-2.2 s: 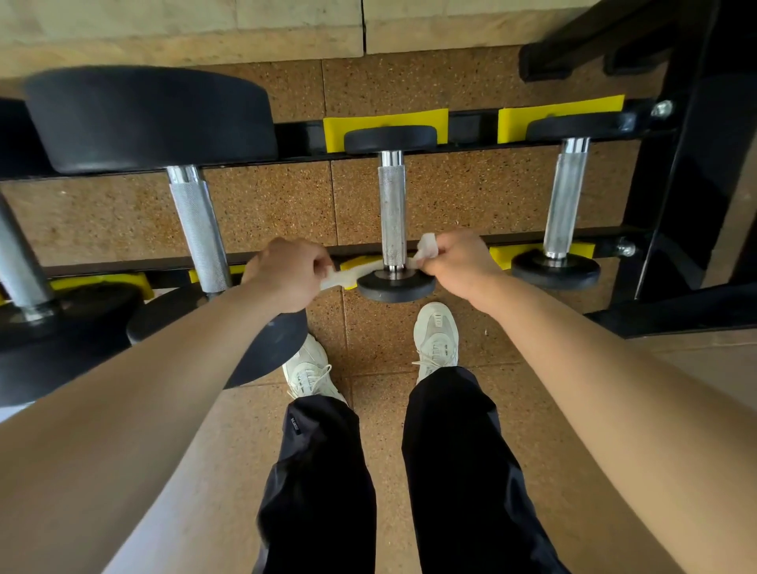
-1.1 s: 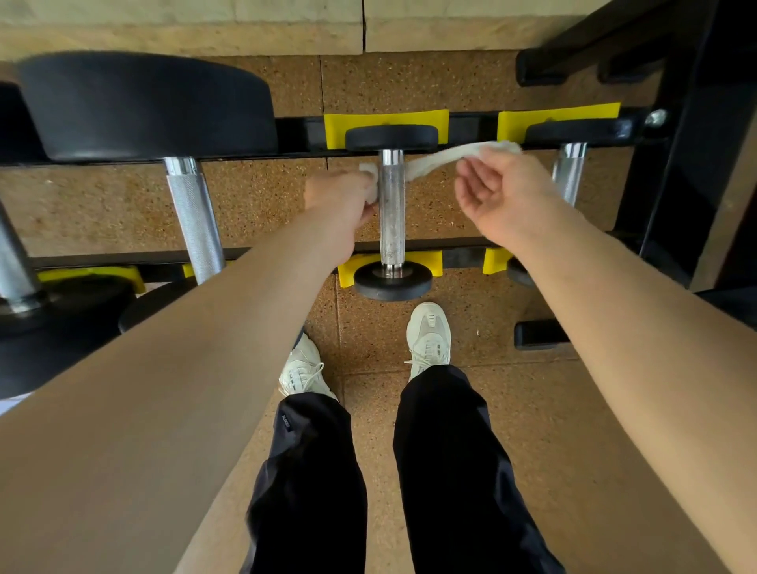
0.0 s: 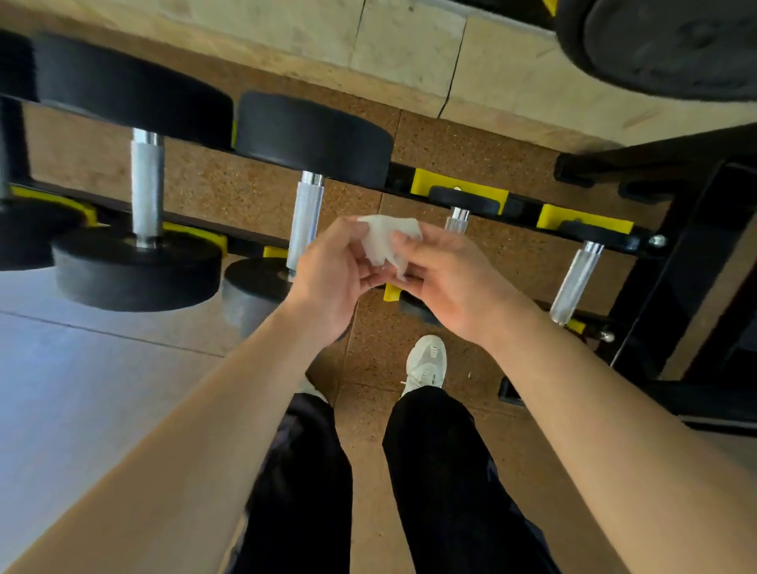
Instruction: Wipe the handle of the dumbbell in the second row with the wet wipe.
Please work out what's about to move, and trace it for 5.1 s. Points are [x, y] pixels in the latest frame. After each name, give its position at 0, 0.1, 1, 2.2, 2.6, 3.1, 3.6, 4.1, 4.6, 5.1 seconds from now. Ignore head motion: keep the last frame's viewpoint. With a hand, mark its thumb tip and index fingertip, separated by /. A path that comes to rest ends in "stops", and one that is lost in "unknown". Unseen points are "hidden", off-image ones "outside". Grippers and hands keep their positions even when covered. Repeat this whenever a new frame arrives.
white wet wipe: [387, 240] [373, 257] [292, 200] [293, 252] [283, 265] [282, 264] [293, 254] [317, 219] [317, 190] [296, 182]
left hand: [363, 228]/[378, 224] [349, 245]/[358, 244] [289, 212]/[287, 205] [282, 249]/[283, 242] [275, 263]/[266, 260] [269, 259]/[257, 257] [275, 237]/[268, 242] [298, 205]/[291, 213] [290, 180]/[289, 191] [288, 191]/[283, 191]
right hand: [395, 236]/[379, 232] [377, 250]/[366, 239] [300, 303]/[307, 292] [290, 271]/[295, 244] [292, 273]/[301, 275] [297, 277]/[303, 274] [310, 257]/[317, 266] [340, 218]/[343, 228] [364, 199]/[369, 200] [306, 183]/[315, 186]

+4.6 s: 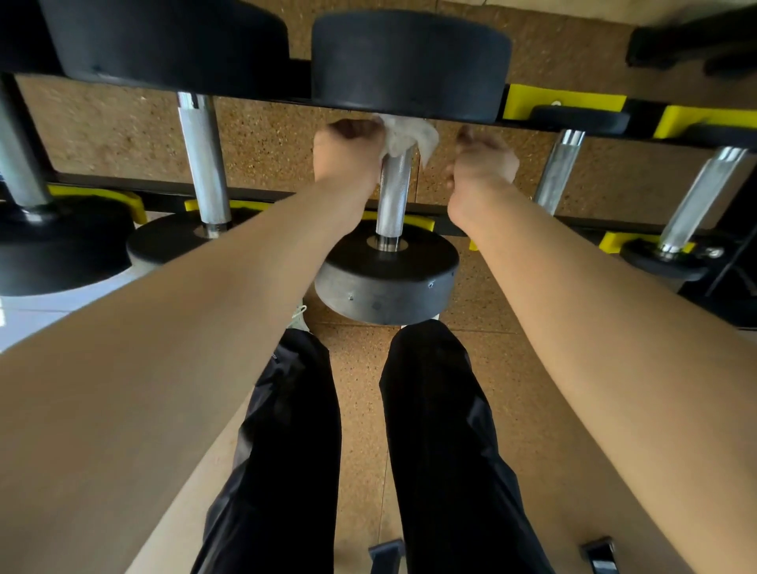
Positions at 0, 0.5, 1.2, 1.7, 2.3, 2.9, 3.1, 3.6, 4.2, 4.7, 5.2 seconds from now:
white wet wipe: [409, 135] [387, 130] [427, 132] [390, 196] [381, 228] [391, 198] [409, 199] [412, 209] [413, 232] [411, 220] [434, 159]
left hand: [373, 127]/[378, 142] [379, 144]/[370, 144] [397, 118]/[394, 135] [355, 185]/[351, 190] [325, 199]/[316, 204] [371, 197]/[383, 198] [362, 197]/[392, 203] [366, 244]/[388, 208] [372, 234]/[364, 234] [367, 219]/[366, 214] [379, 155]/[381, 161]
right hand: [459, 137]/[459, 136] [400, 130]/[410, 131] [452, 138]/[453, 141] [411, 189]/[417, 195] [412, 223]/[417, 226] [405, 200]/[402, 200] [418, 222]/[426, 208] [404, 230]/[402, 221] [418, 240]/[419, 234] [432, 233]/[426, 224] [444, 158]/[447, 145]

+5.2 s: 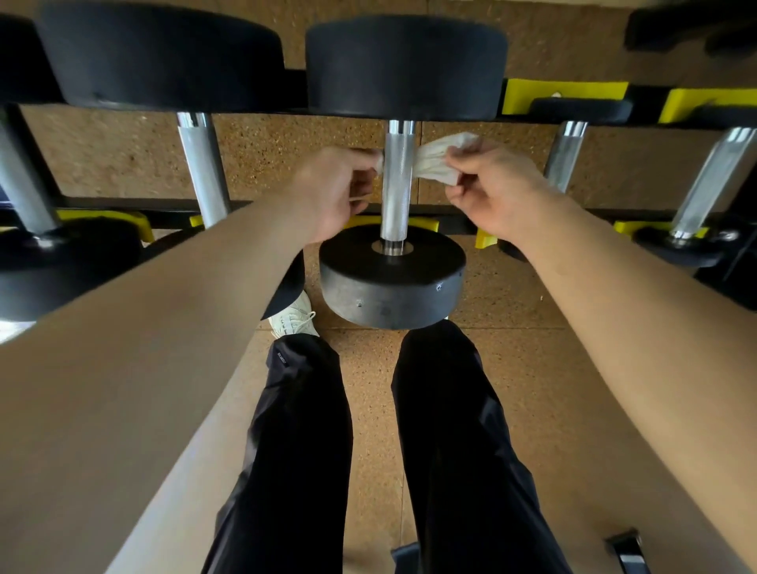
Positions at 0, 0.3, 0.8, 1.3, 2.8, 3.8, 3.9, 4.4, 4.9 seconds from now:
white wet wipe: [434, 160] [425, 134] [439, 143] [431, 204] [200, 267] [215, 204] [181, 179] [177, 231] [210, 235]
left hand: [378, 160]/[381, 166] [378, 129]/[382, 130] [384, 137]/[387, 136] [375, 206]/[375, 211] [173, 259]/[123, 275] [191, 285]/[199, 267] [192, 285]/[199, 267] [163, 259]/[139, 222] [172, 243]/[170, 234]
right hand: [444, 158]/[447, 145] [441, 139]/[437, 132] [447, 147]/[449, 140] [447, 215]/[448, 209] [201, 292]/[201, 268] [226, 203]/[215, 193] [202, 184]/[184, 169] [176, 232]/[179, 239] [236, 238]/[237, 228]

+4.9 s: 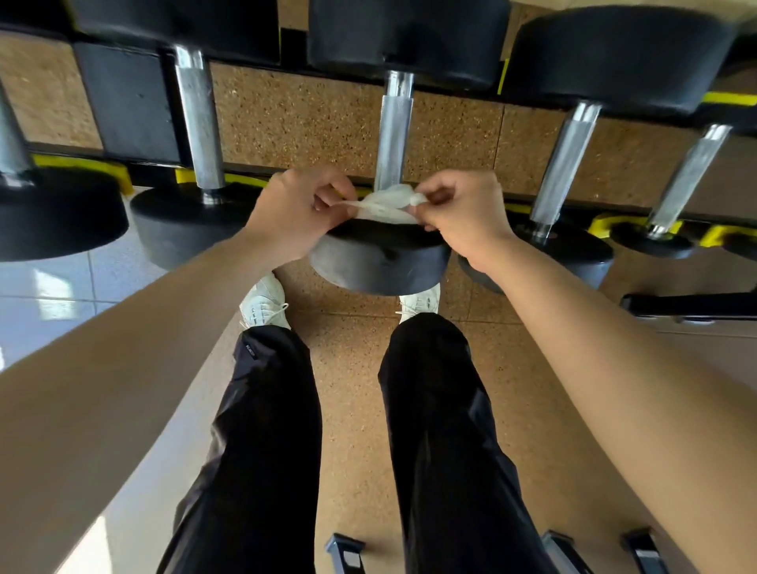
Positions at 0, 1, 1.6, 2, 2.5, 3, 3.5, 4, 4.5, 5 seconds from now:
white wet wipe: [388, 205] [401, 170] [396, 95] [385, 94] [398, 123] [392, 196] [355, 179] [359, 130] [417, 115] [430, 102]
left hand: [350, 209]/[350, 201] [362, 147]/[352, 149] [354, 87]/[360, 94] [343, 90]/[348, 99] [357, 117]/[350, 126] [353, 195]/[343, 197] [293, 146]/[292, 145] [347, 117]/[360, 121] [369, 106]/[359, 103] [382, 101]/[379, 104]
right hand: [410, 209]/[414, 200] [438, 162]/[439, 168] [431, 105]/[429, 112] [423, 101]/[420, 109] [437, 119]/[439, 127] [433, 189]/[444, 179] [424, 208]/[430, 188] [424, 149]/[425, 122] [430, 121]/[435, 115] [448, 108]/[452, 109]

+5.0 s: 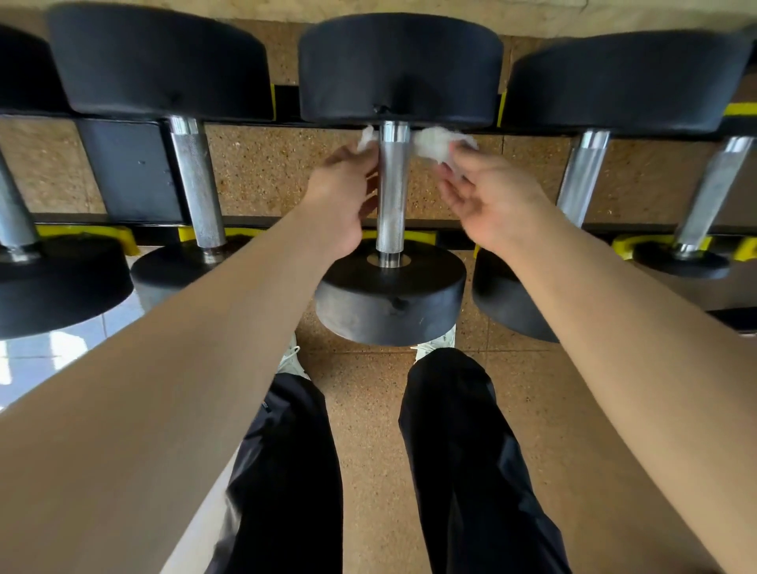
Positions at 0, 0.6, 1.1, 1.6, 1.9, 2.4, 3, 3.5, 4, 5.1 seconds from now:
white wet wipe: [428, 143] [418, 215] [373, 255] [366, 204] [420, 141] [425, 216] [140, 262] [188, 172] [182, 151] [167, 222]
left hand: [379, 147]/[376, 149] [362, 231]/[355, 242] [354, 260]/[346, 265] [336, 202]/[341, 197] [365, 141]/[374, 138] [360, 210]/[357, 186] [136, 257]/[122, 249] [185, 186]/[181, 170] [173, 160]/[180, 142] [148, 211]/[156, 221]
right hand: [448, 148]/[451, 147] [426, 219]/[428, 211] [406, 259]/[406, 248] [411, 198]/[411, 193] [439, 146]/[432, 143] [429, 223]/[431, 216] [175, 286]/[185, 252] [204, 295]/[203, 278] [202, 295]/[205, 275] [153, 250]/[168, 227]

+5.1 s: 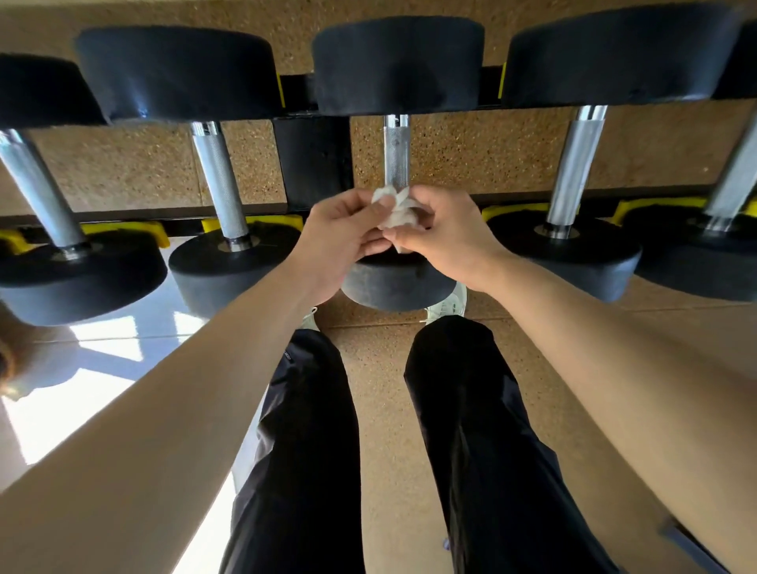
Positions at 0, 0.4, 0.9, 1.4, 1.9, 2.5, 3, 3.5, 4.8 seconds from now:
white wet wipe: [399, 208] [423, 217] [389, 206] [388, 238] [390, 233] [407, 187] [390, 124] [384, 137] [343, 160]
left hand: [388, 200]/[393, 208] [375, 216]/[366, 217] [370, 197]/[360, 212] [386, 236]/[379, 238] [371, 231]/[363, 222] [385, 175]/[371, 169] [356, 116]/[357, 132] [348, 131]/[357, 142] [307, 148]/[305, 149]
right hand: [385, 234]/[389, 213] [444, 216]/[443, 228] [434, 207]/[432, 200] [400, 243]/[403, 234] [415, 228]/[418, 221] [443, 166]/[455, 165] [433, 110]/[429, 138] [417, 120]/[418, 144] [443, 188]/[437, 180]

